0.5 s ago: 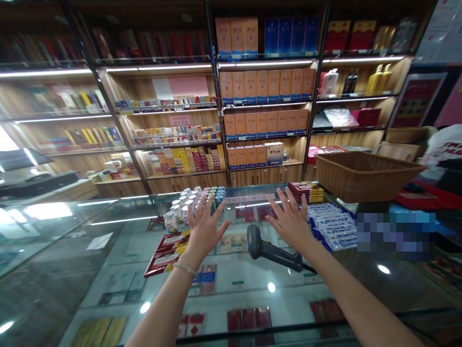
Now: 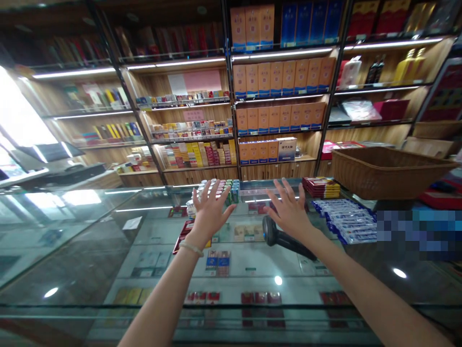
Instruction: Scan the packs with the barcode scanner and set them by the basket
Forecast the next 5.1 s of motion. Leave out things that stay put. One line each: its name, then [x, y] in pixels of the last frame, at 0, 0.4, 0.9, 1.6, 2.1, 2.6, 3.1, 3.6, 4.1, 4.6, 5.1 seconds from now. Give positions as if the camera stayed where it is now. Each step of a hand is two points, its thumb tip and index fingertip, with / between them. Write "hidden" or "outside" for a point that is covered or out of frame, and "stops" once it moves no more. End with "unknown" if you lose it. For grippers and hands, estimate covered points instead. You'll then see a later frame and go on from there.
red and yellow snack pack: [179, 246] [179, 246] [179, 246] [188, 247] [202, 225] [249, 195] [275, 184] [275, 190] [282, 192] [285, 197] [282, 200]
left hand: [233, 204]/[230, 188] [202, 211]/[199, 196] [184, 237]/[178, 223] [187, 250]/[182, 246] [199, 229]/[195, 223] [239, 202]/[230, 191] [262, 194]/[252, 185] [262, 199]/[252, 190] [266, 202]/[257, 190] [273, 206]/[269, 185] [270, 205]/[265, 189]
right hand: [265, 207]/[266, 192] [240, 217]/[242, 199] [211, 244]/[217, 222] [205, 250]/[214, 236] [223, 228]/[226, 219] [262, 201]/[263, 191] [288, 192]/[286, 183] [286, 195]/[285, 190] [289, 192]/[290, 194] [287, 192]/[288, 197] [285, 198]/[278, 199]

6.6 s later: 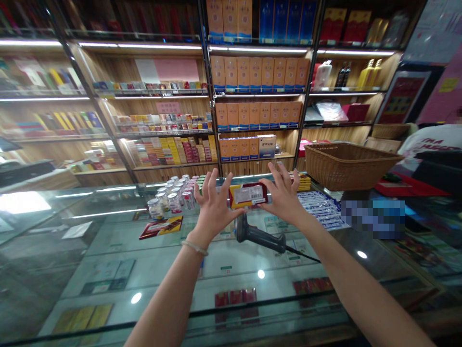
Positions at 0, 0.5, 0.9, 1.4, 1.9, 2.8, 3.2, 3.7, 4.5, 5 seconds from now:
red and yellow snack pack: [248, 195] [245, 196] [237, 193] [236, 195] [234, 194] [235, 195] [234, 194] [230, 192] [236, 192] [240, 194]
black handheld barcode scanner: [258, 235] [258, 235] [258, 235] [258, 235] [255, 227] [266, 226] [265, 223] [247, 230] [254, 234] [254, 234]
left hand: [247, 210]/[230, 176] [239, 208]/[236, 187] [232, 204]/[227, 185] [229, 207]/[226, 187] [228, 206]/[224, 187] [228, 206]/[225, 188] [227, 206]/[224, 188] [226, 204]/[220, 187] [228, 205]/[224, 186] [234, 205]/[229, 182]
right hand: [258, 202]/[259, 184] [256, 204]/[255, 185] [251, 211]/[255, 181] [244, 246]/[253, 219] [259, 237]/[257, 225] [265, 240]/[263, 227] [264, 233]/[263, 216] [247, 241]/[248, 225] [250, 200]/[247, 178] [253, 201]/[253, 183]

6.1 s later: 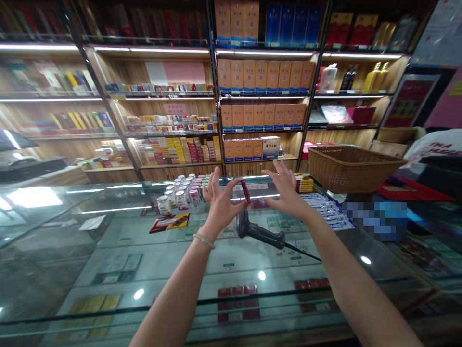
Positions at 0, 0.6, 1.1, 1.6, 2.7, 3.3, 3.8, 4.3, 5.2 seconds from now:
red and yellow snack pack: [245, 192] [251, 195] [254, 191] [256, 189] [297, 164] [294, 169] [295, 172] [295, 173] [298, 178]
left hand: [248, 202]/[240, 183] [252, 207]/[245, 186] [242, 205]/[236, 179] [242, 200]/[238, 182] [292, 171]/[283, 161] [290, 175]/[282, 168] [293, 178]/[282, 171] [293, 178]/[285, 171] [293, 189]/[293, 176]
right hand: [264, 199]/[260, 173] [258, 204]/[257, 185] [264, 200]/[265, 183] [268, 197]/[267, 181] [307, 171]/[303, 159] [303, 176]/[300, 167] [306, 179]/[300, 171] [306, 180]/[300, 172] [306, 184]/[302, 175]

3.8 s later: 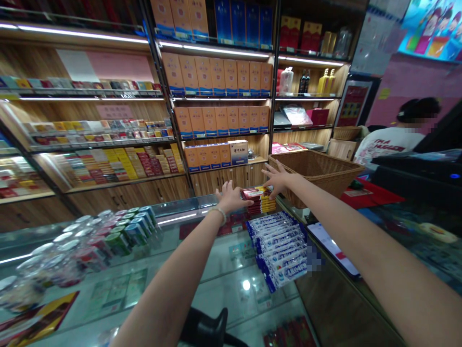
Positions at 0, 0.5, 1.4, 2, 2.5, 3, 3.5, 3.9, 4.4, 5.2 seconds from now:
red and yellow snack pack: [256, 192] [257, 193] [263, 200] stops
red and yellow snack pack: [35, 324] [35, 324] [35, 324] [35, 324] [35, 324] [35, 324] [35, 324] [35, 324] [39, 340] [26, 320]
left hand: [253, 202]/[242, 193] [253, 203]/[245, 193] [251, 224]/[251, 203] [205, 241]/[202, 208] [147, 264]/[144, 228] [100, 294]/[99, 255] [14, 329]/[8, 288] outside outside outside
right hand: [269, 200]/[263, 189] [270, 201]/[263, 189] [267, 214]/[262, 200] [235, 230]/[228, 205] [197, 250]/[195, 218] [157, 277]/[160, 241] [67, 325]/[83, 274] outside/[63, 294] outside/[80, 297] outside/[67, 287]

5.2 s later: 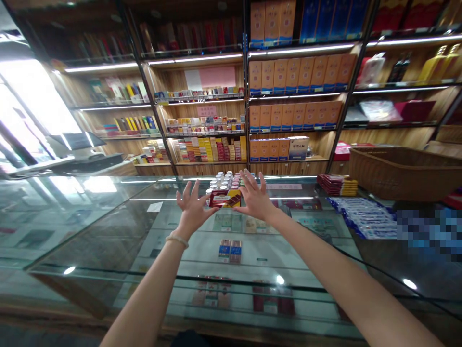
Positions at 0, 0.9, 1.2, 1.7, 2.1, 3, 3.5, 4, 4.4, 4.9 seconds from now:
red and yellow snack pack: [224, 199] [289, 179] [295, 180] [297, 186] [299, 190] [308, 201] [298, 191] [301, 188] [300, 190] [288, 185]
left hand: [218, 207]/[212, 197] [276, 188]/[267, 176] [281, 188]/[272, 177] [287, 197]/[286, 174] [291, 195]/[290, 180] [301, 206]/[303, 184] [298, 203]/[291, 181] [290, 201]/[283, 172] [286, 201]/[285, 180] [279, 195]/[274, 178]
right hand: [233, 208]/[239, 189] [299, 187]/[304, 171] [305, 189]/[309, 173] [300, 196]/[306, 178] [298, 199]/[303, 181] [301, 201]/[298, 183] [303, 198]/[306, 179] [307, 197]/[310, 179] [306, 199]/[307, 180] [294, 211]/[300, 186]

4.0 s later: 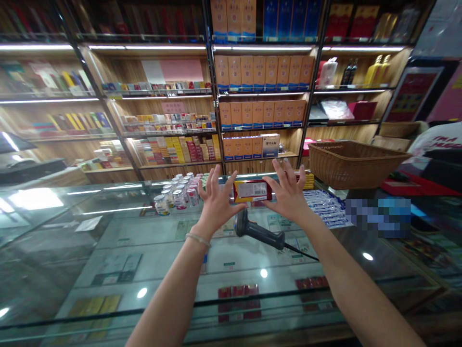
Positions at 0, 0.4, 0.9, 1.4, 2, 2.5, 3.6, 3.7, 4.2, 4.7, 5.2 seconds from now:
red and yellow snack pack: [252, 191] [251, 194] [241, 189] [239, 188] [236, 188] [237, 188] [238, 188] [238, 188] [238, 189] [239, 188] [247, 191]
black handheld barcode scanner: [257, 231] [257, 231] [257, 231] [248, 228] [261, 215] [265, 216] [257, 222] [257, 224] [253, 229] [262, 232] [262, 232]
left hand: [246, 206]/[235, 174] [242, 205]/[239, 183] [235, 199]/[229, 182] [232, 201]/[227, 182] [230, 201]/[224, 183] [231, 199]/[224, 183] [230, 200]/[225, 183] [230, 200]/[225, 183] [230, 202]/[225, 183] [233, 201]/[227, 183] [239, 204]/[235, 182]
right hand: [263, 199]/[264, 180] [262, 201]/[261, 182] [249, 215]/[255, 189] [246, 237]/[252, 224] [263, 227]/[261, 214] [261, 232]/[262, 221] [262, 233]/[257, 219] [260, 234]/[257, 221] [255, 240]/[255, 225] [259, 200]/[259, 183] [259, 200]/[258, 181]

